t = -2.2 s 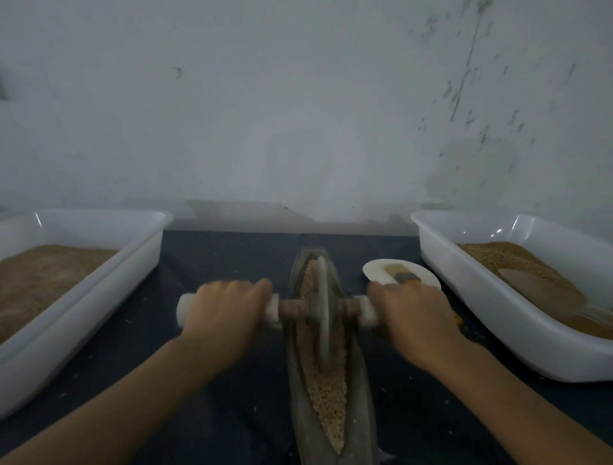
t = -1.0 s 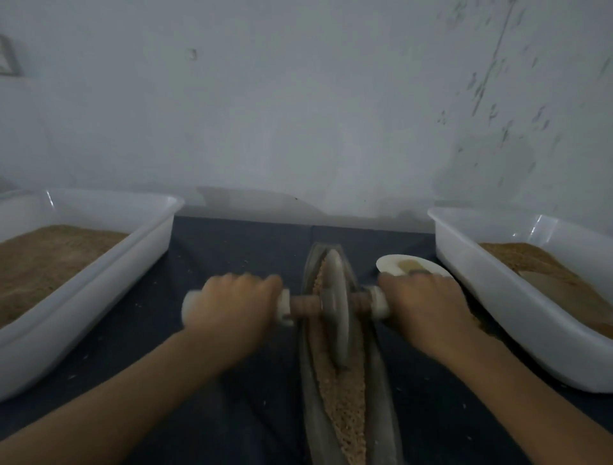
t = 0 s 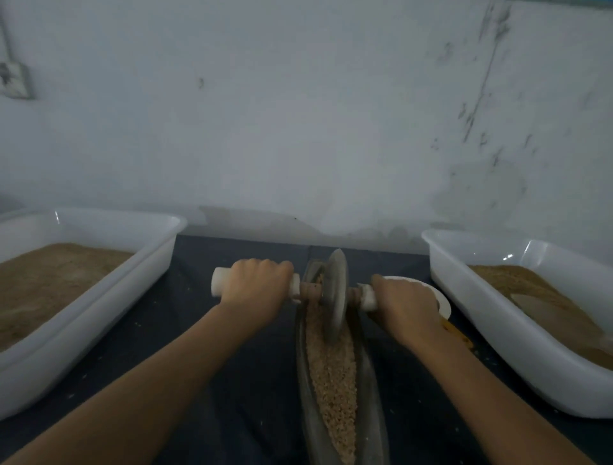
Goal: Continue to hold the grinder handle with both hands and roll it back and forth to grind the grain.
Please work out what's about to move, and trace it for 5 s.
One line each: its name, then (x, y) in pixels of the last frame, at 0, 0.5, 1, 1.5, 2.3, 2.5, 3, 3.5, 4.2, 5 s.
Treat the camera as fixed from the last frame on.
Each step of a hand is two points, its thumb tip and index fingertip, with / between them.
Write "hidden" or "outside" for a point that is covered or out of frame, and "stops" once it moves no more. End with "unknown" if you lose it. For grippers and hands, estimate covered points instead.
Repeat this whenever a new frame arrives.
metal grinding wheel with two-sided handle: (334, 293) (339, 342) (336, 353) (335, 296) (332, 298) (347, 345) (326, 296) (341, 366) (341, 371) (342, 364)
left hand: (279, 286)/(281, 275) (273, 340)/(276, 321) (272, 360)/(271, 337) (279, 287)/(281, 278) (280, 293)/(281, 283) (278, 336)/(284, 320) (278, 296)/(275, 291) (260, 371)/(258, 357) (233, 387)/(245, 368) (254, 378)/(262, 355)
right hand: (367, 302)/(374, 292) (385, 368)/(392, 351) (402, 399)/(398, 361) (369, 307)/(376, 298) (367, 306)/(375, 295) (381, 372)/(391, 355) (369, 303)/(378, 291) (408, 395)/(418, 373) (414, 410)/(421, 382) (407, 412)/(413, 377)

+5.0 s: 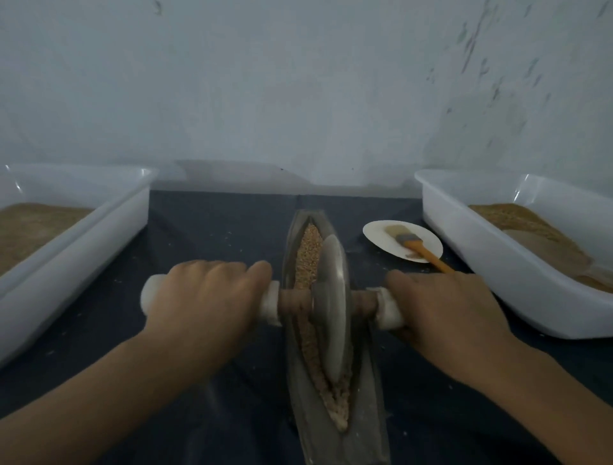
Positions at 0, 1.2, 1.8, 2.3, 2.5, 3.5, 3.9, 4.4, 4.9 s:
metal grinding wheel with two-sided handle: (331, 304) (326, 250) (313, 242) (329, 308) (316, 252) (323, 242) (329, 309) (332, 275) (328, 241)
left hand: (241, 323)/(246, 300) (266, 245)/(268, 233) (265, 241)/(262, 234) (264, 309)/(256, 290) (266, 252)/(262, 245) (266, 237)/(266, 225) (250, 319)/(247, 295) (261, 274)/(263, 257) (270, 230)/(271, 222)
right hand: (397, 345)/(403, 311) (362, 263)/(371, 251) (356, 248)/(364, 234) (381, 322)/(399, 302) (358, 259)/(363, 241) (358, 254)/(367, 241) (407, 348)/(400, 313) (371, 302)/(381, 284) (359, 256)/(372, 249)

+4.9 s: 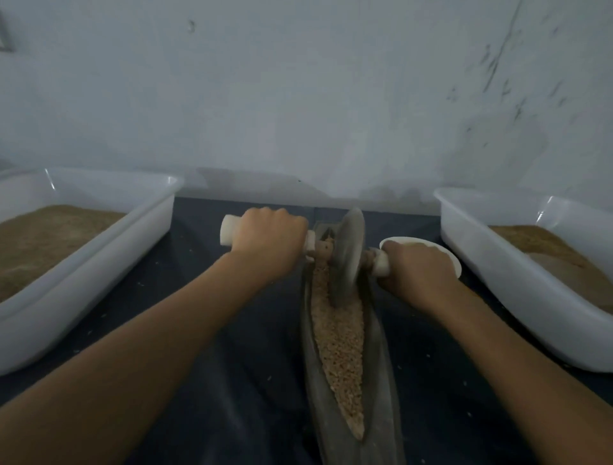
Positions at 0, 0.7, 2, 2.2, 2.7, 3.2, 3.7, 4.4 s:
metal grinding wheel with two-sided handle: (347, 256) (333, 278) (352, 335) (339, 274) (345, 333) (337, 252) (344, 290) (338, 317)
left hand: (289, 242)/(291, 235) (283, 276)/(277, 269) (255, 365)/(263, 328) (284, 272)/(282, 262) (264, 356)/(265, 329) (290, 251)/(288, 242) (288, 282)/(286, 270) (257, 343)/(267, 313)
right hand: (377, 272)/(390, 266) (383, 287)/(393, 272) (413, 380)/(418, 342) (376, 286)/(390, 272) (429, 371)/(430, 341) (373, 262)/(385, 248) (383, 312)/(401, 297) (423, 351)/(422, 323)

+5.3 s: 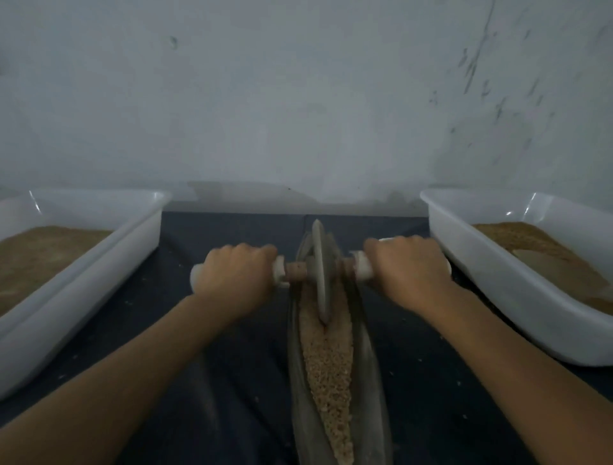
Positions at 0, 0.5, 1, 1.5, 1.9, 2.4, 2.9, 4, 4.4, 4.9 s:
metal grinding wheel with two-sided handle: (322, 270) (334, 348) (335, 277) (326, 291) (328, 316) (322, 257) (351, 327) (326, 257) (342, 338) (328, 299)
left hand: (273, 272)/(266, 267) (235, 388)/(239, 350) (272, 268)/(274, 258) (269, 289)/(262, 281) (261, 323)/(253, 312) (273, 260)/(269, 255) (275, 319)/(271, 305) (276, 258)/(273, 249) (256, 368)/(260, 333) (271, 302)/(264, 290)
right hand: (369, 275)/(375, 258) (435, 383)/(428, 350) (368, 289)/(375, 277) (383, 301)/(387, 287) (397, 337)/(398, 314) (356, 261)/(364, 246) (379, 345)/(390, 327) (368, 259)/(374, 245) (413, 386)/(407, 342) (406, 330)/(402, 303)

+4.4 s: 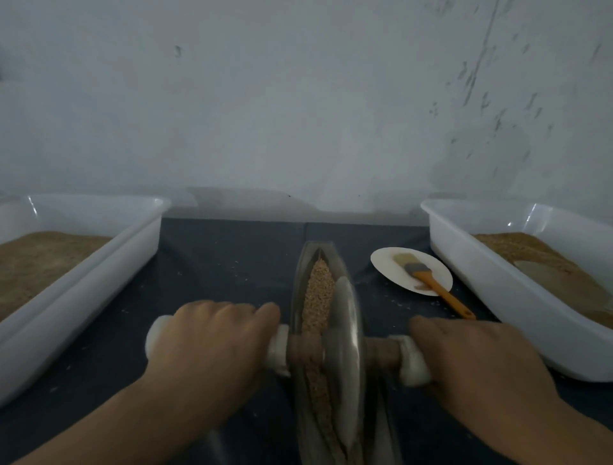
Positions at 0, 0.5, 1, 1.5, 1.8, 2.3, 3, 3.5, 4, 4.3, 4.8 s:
metal grinding wheel with two-sided handle: (344, 351) (329, 310) (326, 270) (343, 354) (329, 272) (343, 364) (342, 363) (319, 277) (330, 311) (326, 288) (334, 291)
left hand: (255, 381)/(260, 346) (271, 313)/(265, 300) (274, 272)/(270, 262) (245, 403)/(254, 358) (271, 268)/(272, 258) (240, 407)/(243, 369) (236, 402)/(242, 367) (272, 282)/(264, 273) (271, 313)/(259, 307) (274, 288)/(268, 282) (277, 283)/(272, 274)
right hand: (416, 402)/(410, 356) (408, 343)/(404, 316) (370, 278)/(378, 263) (406, 370)/(414, 352) (371, 283)/(379, 272) (426, 383)/(425, 365) (430, 389)/(435, 365) (376, 276)/(379, 258) (386, 316)/(388, 301) (375, 292)/(382, 278) (372, 304)/(378, 291)

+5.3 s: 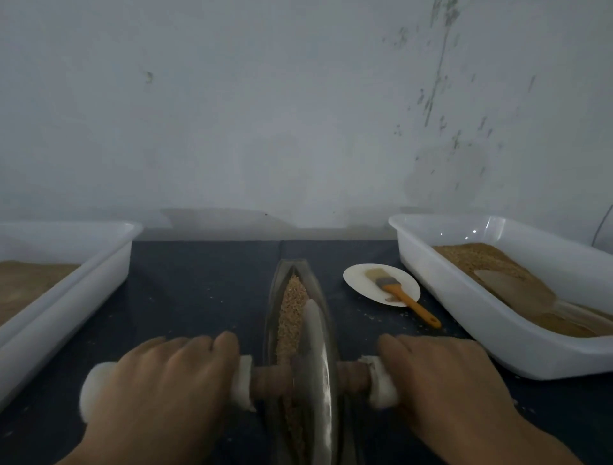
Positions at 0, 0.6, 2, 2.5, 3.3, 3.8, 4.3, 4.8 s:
metal grinding wheel with two-sided handle: (315, 380) (304, 333) (297, 298) (305, 308) (301, 311) (312, 373) (302, 296) (302, 327)
left hand: (215, 434)/(218, 393) (240, 334)/(226, 332) (246, 303)/(241, 298) (241, 302)/(241, 294) (242, 306)/(237, 302) (193, 404)/(199, 385) (244, 293)/(241, 284) (236, 323)/(227, 319)
right hand: (379, 394)/(379, 367) (361, 347)/(365, 328) (343, 304)/(352, 291) (350, 320)/(359, 311) (353, 319)/(363, 308) (386, 409)/(394, 375) (347, 303)/(354, 291) (362, 337)/(370, 319)

